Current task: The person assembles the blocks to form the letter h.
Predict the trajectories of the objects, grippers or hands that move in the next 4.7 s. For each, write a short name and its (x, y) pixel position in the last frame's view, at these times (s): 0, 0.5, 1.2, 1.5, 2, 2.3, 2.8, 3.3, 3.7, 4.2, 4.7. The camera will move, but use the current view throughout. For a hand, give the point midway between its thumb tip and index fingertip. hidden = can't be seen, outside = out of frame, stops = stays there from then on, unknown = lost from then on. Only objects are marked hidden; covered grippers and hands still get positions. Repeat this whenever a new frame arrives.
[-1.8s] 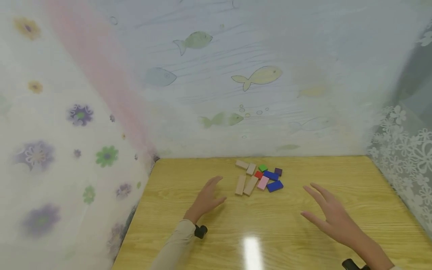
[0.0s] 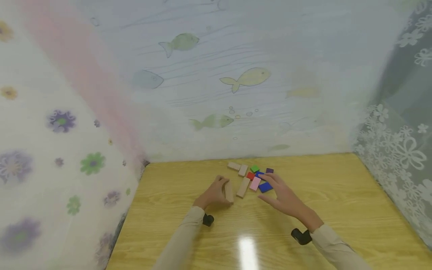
long plain wooden block: (229, 192) (228, 213) (225, 241) (226, 245) (229, 246) (229, 245) (230, 244) (229, 243) stops
left hand: (230, 191) (228, 212) (226, 240) (228, 244) stops
right hand: (256, 186) (248, 184) (239, 184) stops

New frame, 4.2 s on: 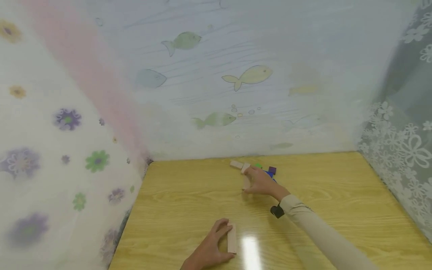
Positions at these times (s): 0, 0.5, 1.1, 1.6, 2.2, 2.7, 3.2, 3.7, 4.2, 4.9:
long plain wooden block: (246, 182) (244, 183) (237, 189) (233, 198) (230, 208) (232, 211) (229, 212) (229, 213) (229, 212) (230, 209)
left hand: (233, 239) (232, 240) (232, 241) (232, 240) (232, 240) (232, 240) (232, 240) (231, 240) (231, 240) (230, 229)
right hand: (242, 182) (239, 184) (232, 191) (228, 200) (226, 207) (226, 211) (226, 212) (227, 213) (228, 212) (229, 205)

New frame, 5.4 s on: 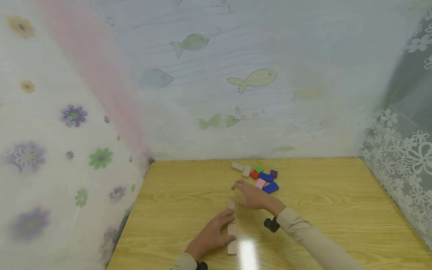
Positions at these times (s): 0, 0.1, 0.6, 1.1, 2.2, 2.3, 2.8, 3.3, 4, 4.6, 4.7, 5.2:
short plain wooden block: (247, 171) (247, 171) (247, 171) hidden (247, 172) (246, 172) (245, 173) (244, 173) (244, 173) (245, 174) (244, 174) (239, 177)
right hand: (233, 196) (234, 194) (237, 183) (238, 178) (241, 170) (241, 171) (242, 172) (242, 171) (241, 171) (241, 173) (240, 174) (234, 176)

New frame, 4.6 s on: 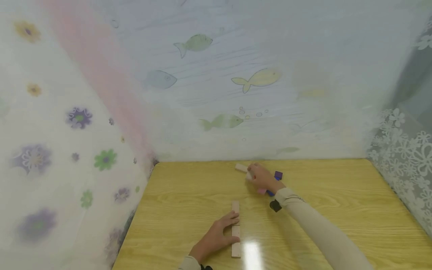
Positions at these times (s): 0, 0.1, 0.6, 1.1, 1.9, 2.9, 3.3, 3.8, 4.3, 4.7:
short plain wooden block: (249, 175) (248, 176) (243, 178) (239, 184) (235, 192) stops
right hand: (246, 174) (244, 175) (238, 177) (235, 184) (231, 192) (231, 195) (232, 195) (233, 191) (235, 180) (239, 177)

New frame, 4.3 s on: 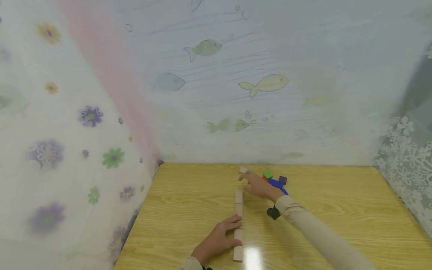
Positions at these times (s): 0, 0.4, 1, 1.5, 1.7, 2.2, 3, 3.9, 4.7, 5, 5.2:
short plain wooden block: (243, 170) (243, 170) (243, 170) (241, 171) (240, 171) (242, 172) (244, 175) (242, 171) (238, 179) stops
right hand: (239, 183) (243, 179) (243, 175) (240, 173) (239, 172) (241, 175) (243, 175) (241, 170) (235, 177) (234, 180) (234, 181)

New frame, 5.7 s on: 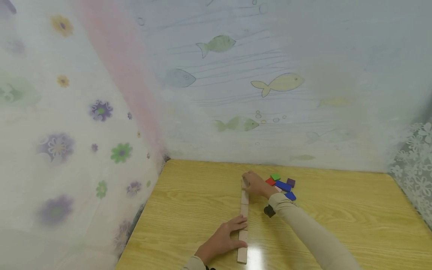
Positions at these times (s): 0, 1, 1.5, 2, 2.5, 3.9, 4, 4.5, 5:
right hand: (241, 182) (242, 183) (241, 183) (243, 180) (248, 178) (271, 188) (273, 188) (280, 191) (282, 195)

